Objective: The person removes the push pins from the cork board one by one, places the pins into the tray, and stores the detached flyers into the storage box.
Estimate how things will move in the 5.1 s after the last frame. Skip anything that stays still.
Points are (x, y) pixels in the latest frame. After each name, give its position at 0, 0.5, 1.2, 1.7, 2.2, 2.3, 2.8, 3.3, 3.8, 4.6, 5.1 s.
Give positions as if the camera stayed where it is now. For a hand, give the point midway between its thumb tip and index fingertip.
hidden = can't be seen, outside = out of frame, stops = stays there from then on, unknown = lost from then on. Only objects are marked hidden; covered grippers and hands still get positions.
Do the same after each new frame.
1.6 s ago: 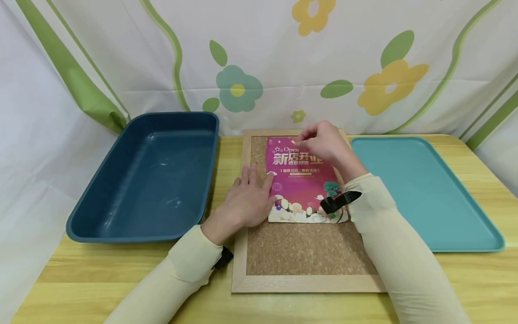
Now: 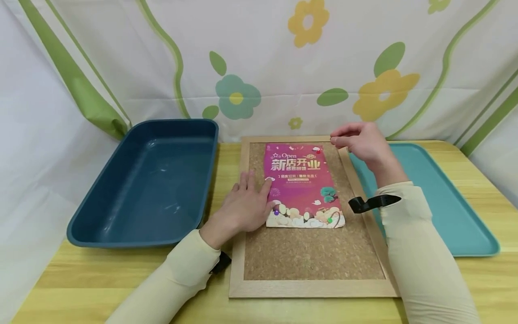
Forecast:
right hand: (331, 136) (345, 136) (358, 148) (360, 151) (360, 152) (360, 152) (355, 149) (349, 149) (346, 146) (335, 149) (334, 150)

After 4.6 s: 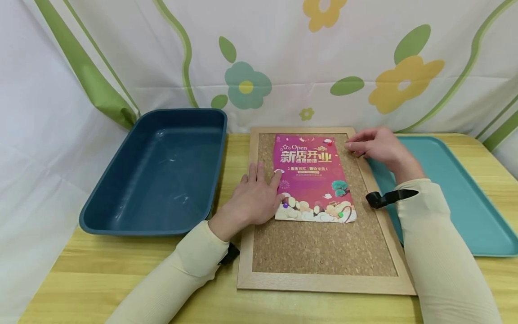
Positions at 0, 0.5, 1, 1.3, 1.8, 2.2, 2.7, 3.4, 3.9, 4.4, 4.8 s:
right hand: (348, 143) (347, 143) (346, 144) (345, 145) (344, 146) (343, 146) (343, 146) (342, 146) (343, 146) (342, 146) (338, 146)

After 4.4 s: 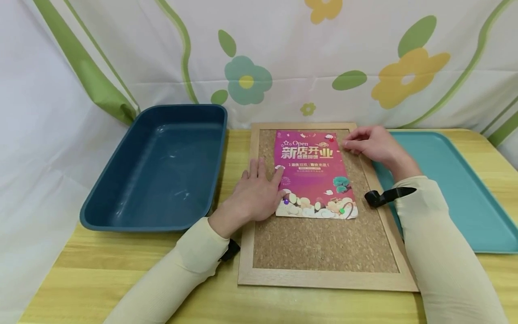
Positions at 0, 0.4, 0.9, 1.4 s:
right hand: (344, 142) (339, 142) (332, 139) (332, 139)

